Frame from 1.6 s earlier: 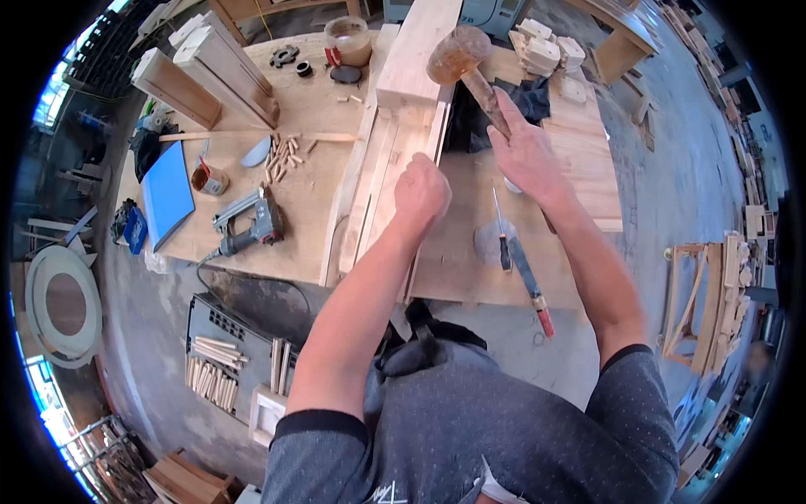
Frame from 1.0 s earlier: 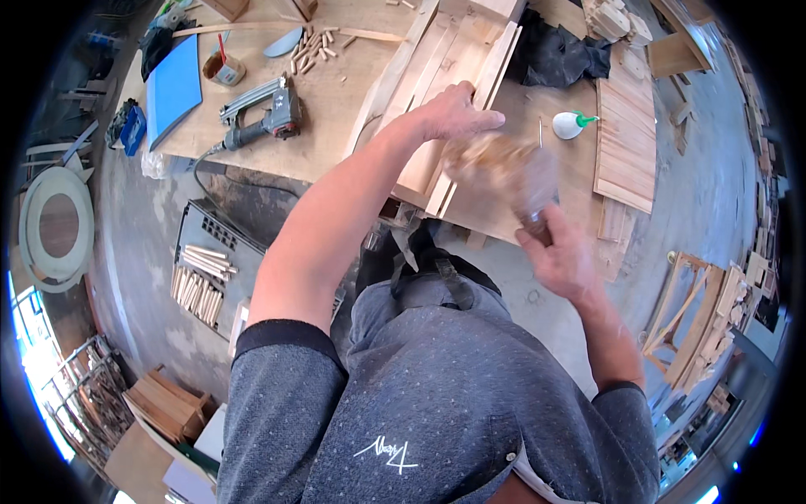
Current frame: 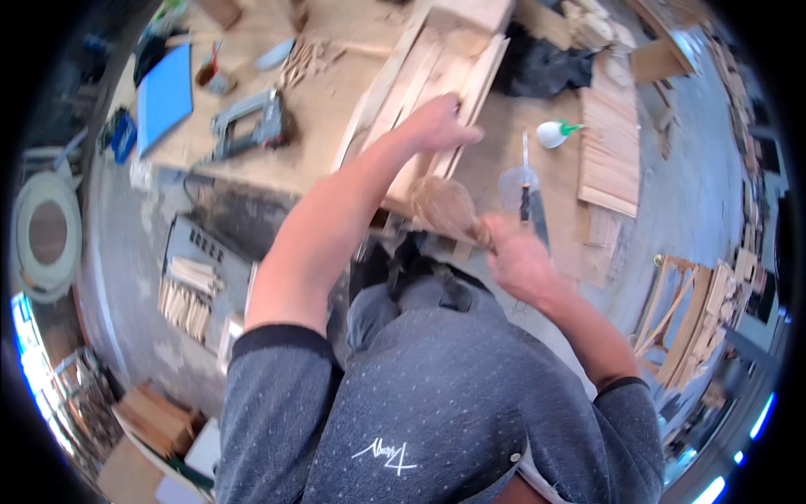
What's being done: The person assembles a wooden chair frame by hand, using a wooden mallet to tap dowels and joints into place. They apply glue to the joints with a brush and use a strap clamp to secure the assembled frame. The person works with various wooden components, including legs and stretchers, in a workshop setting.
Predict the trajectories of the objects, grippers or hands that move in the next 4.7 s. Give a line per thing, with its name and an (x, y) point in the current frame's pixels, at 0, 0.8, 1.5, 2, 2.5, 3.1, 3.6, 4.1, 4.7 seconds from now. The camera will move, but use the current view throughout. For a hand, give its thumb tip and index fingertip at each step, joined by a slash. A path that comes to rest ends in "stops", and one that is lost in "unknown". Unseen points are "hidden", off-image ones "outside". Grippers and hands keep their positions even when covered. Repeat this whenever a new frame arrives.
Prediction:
wooden mallet: (463, 222) (542, 27) (541, 223) (608, 206) (603, 198) stops
fluted wooden corner piece: (435, 88) (421, 103) (428, 102) (421, 116) (421, 116) (425, 124) (433, 122) (444, 115) (447, 89)
metal vise crank handle: hidden hidden (441, 232) (441, 232) (390, 246) (370, 245) (375, 240) (367, 241) (371, 227)
left hand: (479, 136)/(455, 111) (468, 139)/(445, 121) (440, 134)/(425, 125) (332, 228)/(317, 219) (382, 256)/(355, 247) (378, 255)/(374, 256) (389, 259)/(363, 234) (392, 241)/(370, 228) (397, 223)/(374, 218)
right hand: (490, 256)/(487, 225) (543, 75)/(551, 60) (517, 250)/(519, 245) (592, 210)/(589, 215) (507, 200)/(519, 184) (451, 139)/(465, 131) (449, 146)/(448, 146) (466, 123)/(467, 124) (461, 104)/(459, 109)

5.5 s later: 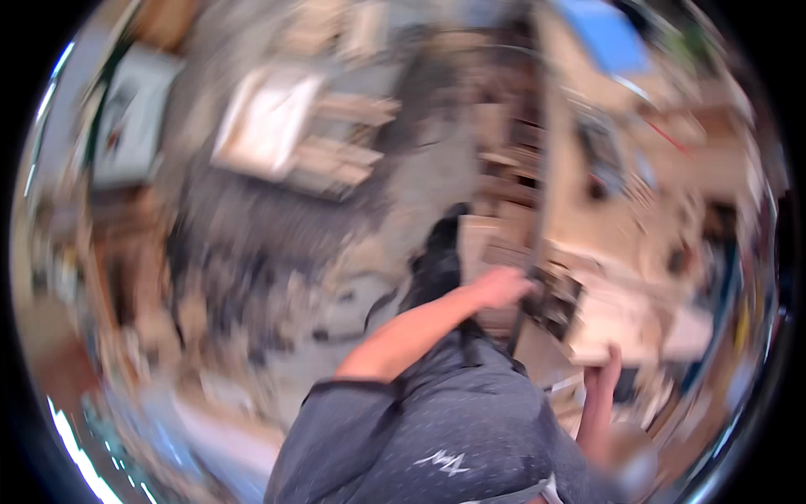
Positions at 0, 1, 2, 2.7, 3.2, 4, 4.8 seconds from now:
fluted wooden corner piece: (620, 324) (607, 315) (595, 381) (615, 369) (641, 371) stops
hand saw, screwdriver and sanding disc: (544, 396) (544, 396) (544, 396) (544, 396) (544, 396) (554, 377) (605, 486)
metal vise crank handle: (534, 292) (501, 289) (501, 286) (550, 213) stops
left hand: (521, 298)/(521, 288) (499, 271)/(487, 289) (498, 264)/(490, 277) (540, 183)/(536, 151) (597, 385)/(649, 340) (588, 351)/(647, 305) (622, 238)/(643, 190)
right hand: (611, 344)/(603, 334) (601, 336)/(594, 329) (589, 403)/(583, 379) (594, 382)/(603, 365) (570, 389)/(548, 361) (539, 373)/(546, 382) (591, 469)/(587, 474)

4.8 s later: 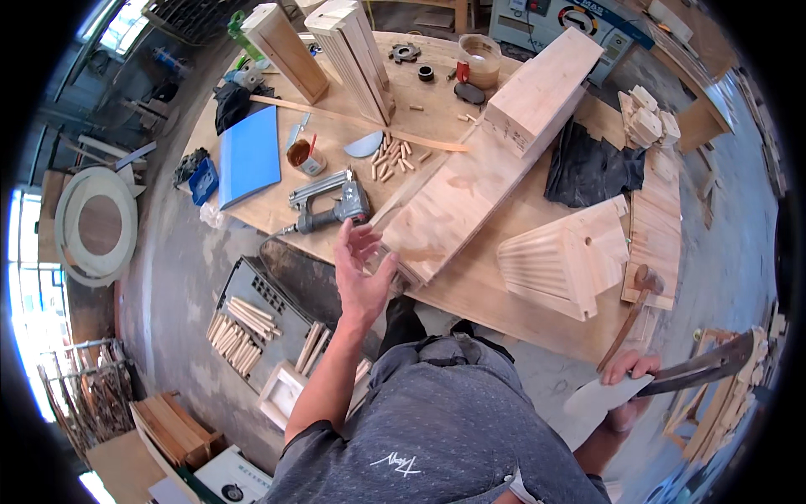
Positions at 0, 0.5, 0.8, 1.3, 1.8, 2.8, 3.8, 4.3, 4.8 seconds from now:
fluted wooden corner piece: (567, 262) (567, 262) (567, 262) (567, 262) (567, 262) (578, 239) (578, 243) (589, 234) (586, 242)
fluted wooden corner piece: (353, 63) (353, 63) (353, 63) (348, 50) outside (653, 301) (648, 283) (661, 284) (646, 287)
hand saw, screwdriver and sanding disc: (649, 382) (439, 170) (410, 139) stops
left hand: (395, 255)/(350, 219) (320, 140)/(277, 107) (378, 71)/(320, 51) (364, 64)/(330, 37) outside (587, 279)/(602, 186) (576, 278)/(627, 211) (586, 269)/(639, 206) (595, 265)/(638, 177)
right hand: (613, 385)/(636, 371) (430, 161)/(440, 163) (409, 156)/(432, 148) (411, 224)/(435, 209) (639, 230)/(703, 174) (639, 316)/(644, 320) (622, 299)/(631, 303) (623, 298)/(633, 303) (608, 300)/(622, 309)

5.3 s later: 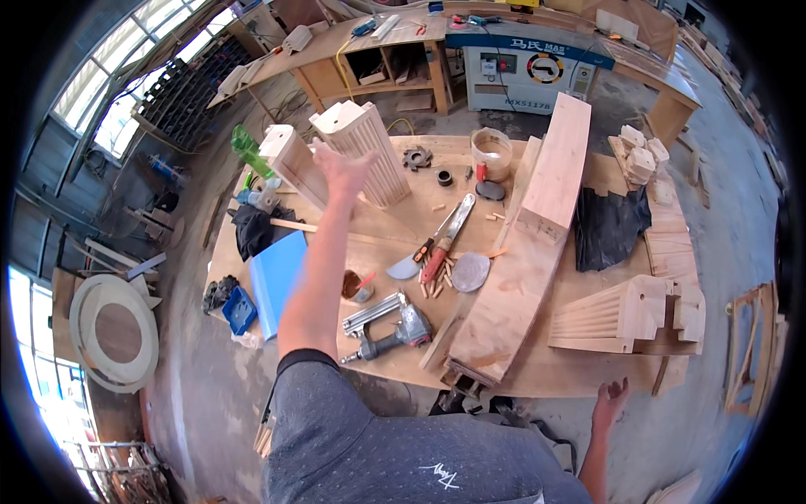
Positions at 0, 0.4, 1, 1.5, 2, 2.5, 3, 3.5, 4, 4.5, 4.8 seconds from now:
fluted wooden corner piece: (365, 151) (368, 150) (365, 159) (594, 416) (686, 411) (694, 401) (717, 390) (655, 392) (669, 393) stops
fluted wooden corner piece: (293, 164) (293, 164) (293, 164) (293, 164) (293, 164) (293, 164) (293, 164) (293, 164) (293, 164) (319, 174) (315, 122)
left hand: (377, 153)/(314, 141) (364, 152)/(353, 132) (345, 177)/(299, 115) (560, 442)/(561, 376) (620, 428)/(626, 413) (622, 423)/(633, 413) (614, 415)/(626, 404) (601, 422)/(616, 388) (317, 206)/(280, 202) (283, 159)/(274, 161) (270, 105)/(257, 95)
right hand: (606, 386)/(626, 377) (579, 423)/(600, 414) (558, 399)/(577, 381) (568, 478)/(638, 416) (675, 409)/(669, 367) (664, 404)/(657, 372) (674, 411)/(669, 369) (617, 394)/(630, 383) (626, 405)/(624, 400) (568, 427)/(561, 433) (550, 425)/(548, 427)

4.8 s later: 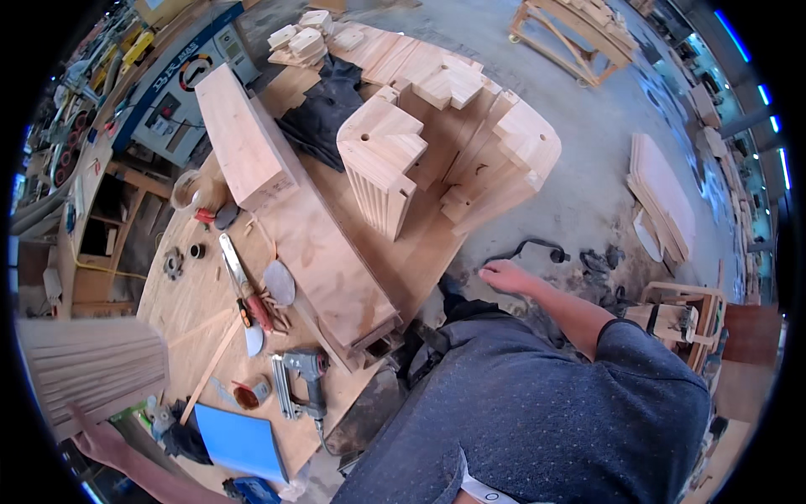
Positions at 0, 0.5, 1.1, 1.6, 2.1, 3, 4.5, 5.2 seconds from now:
fluted wooden corner piece: (380, 161) (380, 161) (380, 161) (380, 161) (380, 161) (380, 161) (380, 161) (328, 182)
fluted wooden corner piece: (447, 94) (447, 94) (447, 94) (447, 94) (447, 94) (447, 94) (447, 94) (418, 93)
fluted wooden corner piece: (510, 157) (510, 157) (510, 157) (510, 157) (510, 157) (510, 157) (509, 149) (481, 170)
fluted wooden corner piece: (91, 365) (300, 348) (472, 262) (454, 254) (418, 267) (408, 250) (407, 286) (382, 290)
left hand: (70, 399)/(63, 399) (182, 387)/(156, 335) (440, 266)/(429, 243) (412, 255)/(396, 231) (439, 287)/(423, 268) (445, 267)/(431, 251) (433, 278)/(414, 268) (426, 277)/(408, 271)
right hand: (479, 272)/(481, 274) (481, 311)/(462, 256) (491, 276)/(476, 260) (479, 262)/(468, 252) (463, 266)/(467, 228) (455, 249)/(472, 216) (482, 222)/(467, 205) (451, 163)/(429, 164)

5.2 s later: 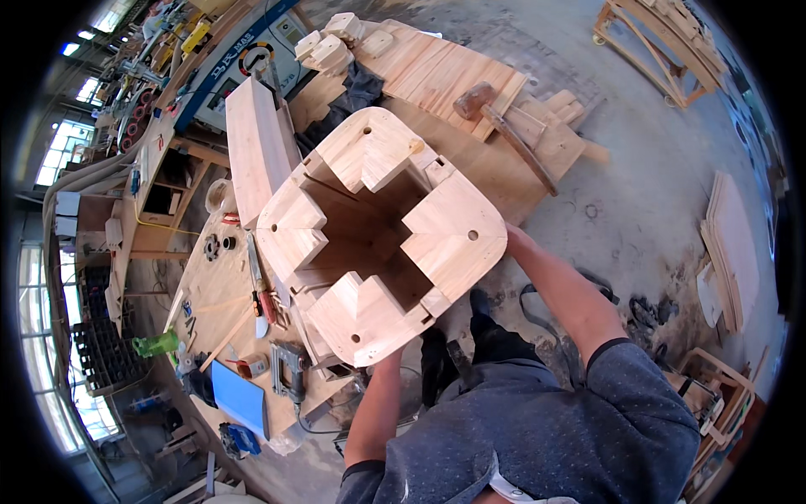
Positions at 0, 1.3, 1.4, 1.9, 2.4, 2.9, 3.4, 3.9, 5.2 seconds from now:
fluted wooden corner piece: (292, 233) (622, 358) stops
black strap clamp: (651, 312) (651, 312) (651, 312) (651, 312) (651, 312) (651, 312) (641, 319) (685, 298) (742, 372)
left hand: (421, 312)/(409, 299) (493, 337)/(486, 324) (497, 336)/(490, 322) (600, 327)/(594, 318) (641, 296)/(636, 287) (643, 298)/(643, 290) (633, 307)/(631, 304) (671, 297)/(669, 290) (717, 378)/(720, 370)
right hand: (455, 206)/(437, 200) (549, 377)/(546, 373) (553, 377)/(550, 372) (610, 389)/(603, 389) (643, 374)/(638, 377) (642, 373)/(643, 375) (643, 378)/(644, 380) (652, 375)/(654, 375) (737, 375)/(758, 339)

